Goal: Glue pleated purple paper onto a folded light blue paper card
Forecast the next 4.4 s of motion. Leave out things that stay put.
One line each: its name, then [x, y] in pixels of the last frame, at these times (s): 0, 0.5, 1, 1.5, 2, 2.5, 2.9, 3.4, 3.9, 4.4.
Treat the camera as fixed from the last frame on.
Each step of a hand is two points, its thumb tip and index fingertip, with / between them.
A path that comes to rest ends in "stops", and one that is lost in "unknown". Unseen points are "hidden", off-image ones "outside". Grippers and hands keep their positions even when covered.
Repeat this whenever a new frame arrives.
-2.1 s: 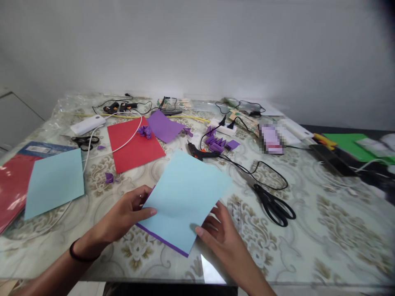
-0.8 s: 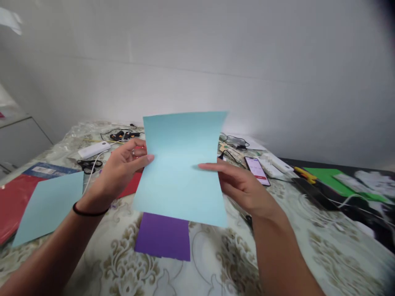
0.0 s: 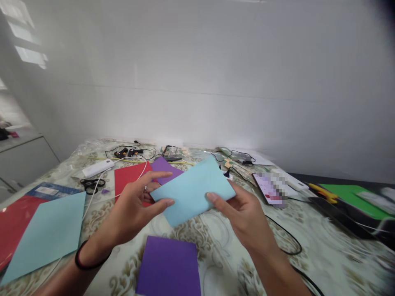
light blue paper sheet: [193, 192] [193, 198] [193, 211] [195, 218] [190, 228] [189, 233] [189, 242] [192, 252] [183, 232] [175, 220]
left hand: [175, 200]/[171, 177] [183, 200]/[174, 169] [183, 204]/[179, 201] [186, 205]/[184, 209] [178, 202]/[177, 203] [177, 205]/[184, 193] [175, 204]/[183, 194] [180, 211]/[190, 197] [173, 202]/[183, 193] [166, 192]/[173, 183]
right hand: [206, 190]/[207, 184] [195, 193]/[193, 187] [192, 209]/[189, 207] [199, 197]/[196, 208] [192, 206]/[198, 223] [188, 211]/[190, 224] [198, 197]/[205, 216] [199, 196]/[198, 213] [191, 198]/[192, 213] [182, 206]/[189, 222]

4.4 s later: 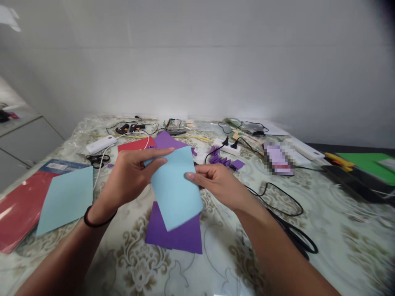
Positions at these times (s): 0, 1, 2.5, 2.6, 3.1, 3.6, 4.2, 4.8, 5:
light blue paper sheet: [177, 187] [164, 173] [167, 203] [147, 186] [177, 228] [178, 228] stops
left hand: [167, 160]/[174, 151] [154, 151]/[158, 142] [160, 176]/[158, 183] [138, 163]/[135, 166] [164, 209]/[169, 195] [165, 233]/[172, 215] [167, 240]/[174, 215] [165, 237]/[176, 215] [164, 237]/[175, 215]
right hand: [184, 173]/[192, 188] [178, 182]/[183, 188] [206, 187]/[205, 194] [226, 183]/[226, 192] [192, 213]/[191, 205] [193, 215]/[190, 208] stops

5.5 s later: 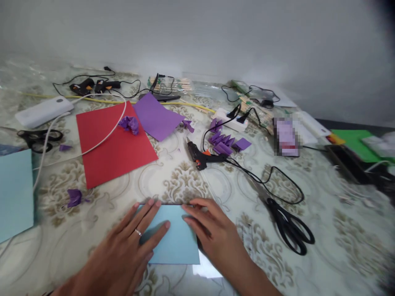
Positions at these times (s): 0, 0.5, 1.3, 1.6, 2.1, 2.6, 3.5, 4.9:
light blue paper sheet: [169, 234] [165, 233] [163, 236] [161, 238] [163, 234] [176, 242] [187, 259] [172, 244]
light blue paper sheet: [14, 194] [14, 194] [14, 194] [14, 194] [14, 194] [14, 194] outside hidden
left hand: [143, 246]/[171, 223] [148, 245]/[170, 223] [146, 268]/[158, 220] [142, 259]/[154, 222] [140, 207]/[134, 217] [55, 176]/[55, 164] outside [149, 237]/[150, 199]
right hand: [192, 215]/[183, 207] [167, 255]/[164, 217] [180, 266]/[173, 216] [184, 270]/[173, 218] [185, 217]/[180, 188] [194, 217]/[194, 207] [213, 242]/[198, 215] [191, 226]/[188, 231]

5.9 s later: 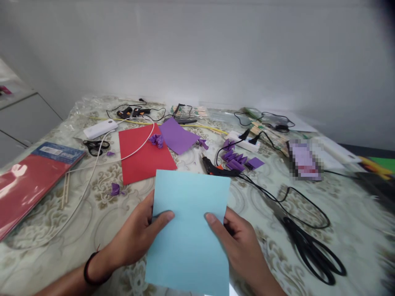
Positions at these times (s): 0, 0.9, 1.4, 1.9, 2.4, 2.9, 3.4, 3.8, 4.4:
light blue paper sheet: [189, 229] [190, 230] [213, 211] [232, 204] [229, 205] [227, 207] [226, 208] [225, 208] [215, 217]
left hand: [172, 211]/[174, 192] [173, 215]/[183, 209] [168, 203]/[165, 187] [182, 183]/[185, 190] [182, 178]/[185, 185] [180, 181]/[185, 184] [181, 182]/[181, 192] [180, 182]/[182, 190] [170, 175]/[176, 153]
right hand: [205, 212]/[200, 218] [212, 215]/[207, 207] [243, 197]/[244, 207] [291, 177]/[266, 185] [261, 181]/[251, 179] [257, 186]/[251, 179] [258, 189]/[250, 182] [263, 186]/[251, 183] [241, 191]/[246, 209]

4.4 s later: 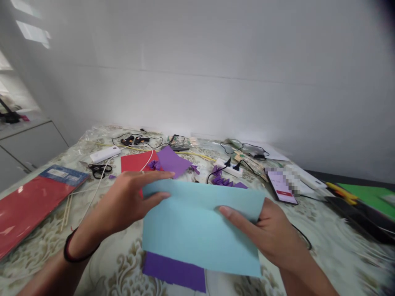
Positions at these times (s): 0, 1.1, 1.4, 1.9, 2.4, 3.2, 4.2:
light blue paper sheet: [201, 226] [195, 238] [197, 233] [190, 227] [187, 194] [187, 197] [191, 206]
left hand: [169, 193]/[173, 177] [173, 205]/[195, 194] [172, 207]/[197, 197] [170, 193]/[184, 184] [166, 176]/[165, 161] [162, 177]/[160, 178] [168, 186]/[159, 196]
right hand: [217, 205]/[224, 222] [211, 208]/[229, 234] [210, 207]/[236, 231] [218, 199]/[224, 220] [225, 186]/[225, 206] [219, 194]/[219, 207] [231, 186]/[222, 200]

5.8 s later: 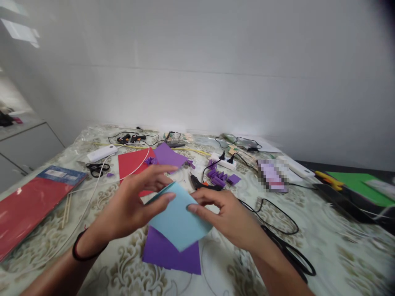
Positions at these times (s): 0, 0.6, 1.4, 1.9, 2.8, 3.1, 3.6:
light blue paper sheet: hidden hidden hidden [185, 233] [194, 247] stops
light blue paper sheet: [179, 216] [185, 210] [179, 215] [148, 193] [189, 205] [185, 209] [190, 215]
left hand: [169, 194]/[175, 171] [169, 190]/[169, 171] [166, 198]/[165, 185] [139, 182]/[133, 184] [172, 180]/[164, 196] [173, 177]/[174, 172] [175, 186]/[185, 174]
right hand: [187, 204]/[186, 206] [197, 194]/[191, 185] [197, 203]/[192, 182] [195, 207]/[197, 191] [210, 179]/[209, 190] [206, 181]/[212, 198] [209, 179]/[201, 186]

